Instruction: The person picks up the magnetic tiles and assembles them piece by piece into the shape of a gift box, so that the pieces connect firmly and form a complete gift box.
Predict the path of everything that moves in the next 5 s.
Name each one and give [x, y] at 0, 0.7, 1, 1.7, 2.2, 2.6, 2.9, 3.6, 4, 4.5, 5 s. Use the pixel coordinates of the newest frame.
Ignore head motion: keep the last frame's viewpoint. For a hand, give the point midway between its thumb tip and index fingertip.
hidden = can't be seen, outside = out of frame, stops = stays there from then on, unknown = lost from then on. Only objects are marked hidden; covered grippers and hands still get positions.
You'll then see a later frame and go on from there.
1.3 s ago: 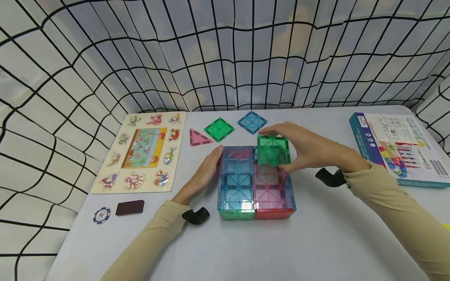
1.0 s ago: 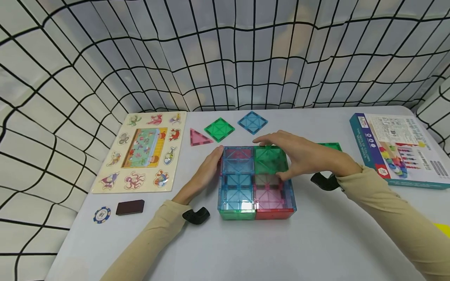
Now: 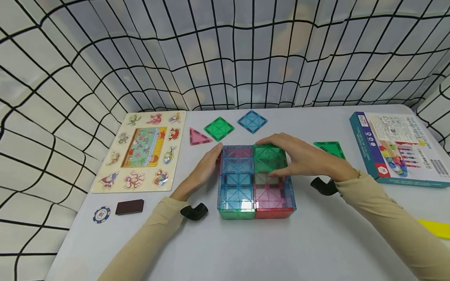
green square magnetic tile: [219, 129] [220, 128] [221, 127] [222, 142] [236, 191] stops
left hand: [216, 145] [213, 129] [214, 124] [217, 139] [236, 189] [236, 190] [225, 185] [222, 178] [225, 181] [230, 195] [230, 194]

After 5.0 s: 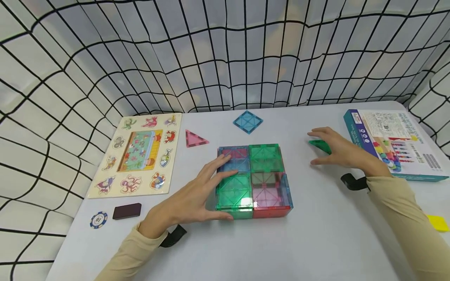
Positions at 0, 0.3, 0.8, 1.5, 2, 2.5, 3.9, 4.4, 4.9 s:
blue square magnetic tile: [248, 122] [248, 122] [248, 122] [245, 120] [252, 122] [281, 133] [270, 189] stops
right hand: [298, 148] [294, 140] [244, 125] [237, 123] [246, 123] [272, 137] [260, 187] [302, 144] [315, 147]

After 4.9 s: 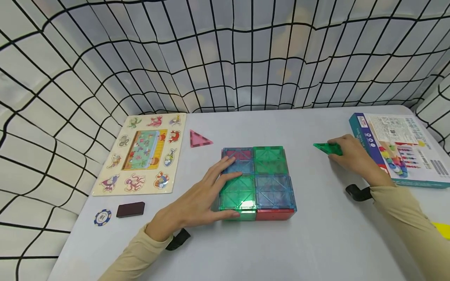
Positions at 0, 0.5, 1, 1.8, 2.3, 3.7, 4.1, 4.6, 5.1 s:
green triangular magnetic tile: [331, 149] [330, 153] [314, 148] [269, 166] [270, 167] [274, 167] stops
pink triangular magnetic tile: [198, 140] [198, 140] [198, 140] [198, 140] [198, 140] [207, 147] [210, 145] [215, 139] [213, 136]
left hand: [232, 193] [232, 191] [227, 185] [227, 185] [228, 184] [199, 149] [199, 146] [203, 143] [201, 134]
right hand: [319, 150] [319, 151] [306, 144] [267, 169] [272, 171] [277, 173] [277, 173] [277, 173] [273, 170]

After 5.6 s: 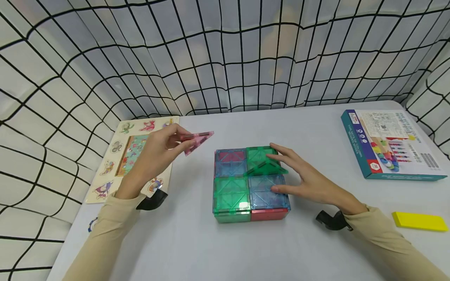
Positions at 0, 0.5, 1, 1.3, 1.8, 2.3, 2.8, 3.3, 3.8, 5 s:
pink triangular magnetic tile: [197, 140] [222, 171] stops
left hand: [186, 143] [214, 175] [215, 175] [213, 175] [216, 172] [218, 172] [219, 173] [219, 174] [219, 175] [209, 166]
right hand: [260, 173] [260, 172] [266, 172] [270, 172] [273, 172] [274, 172] [274, 171] [275, 172] [275, 172] [286, 152]

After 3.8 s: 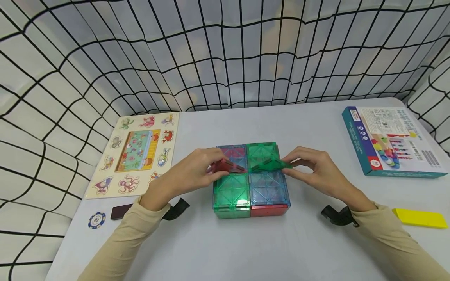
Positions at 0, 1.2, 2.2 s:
left hand: [219, 171] [208, 162] [198, 175]
right hand: [275, 169] [287, 149] [286, 169]

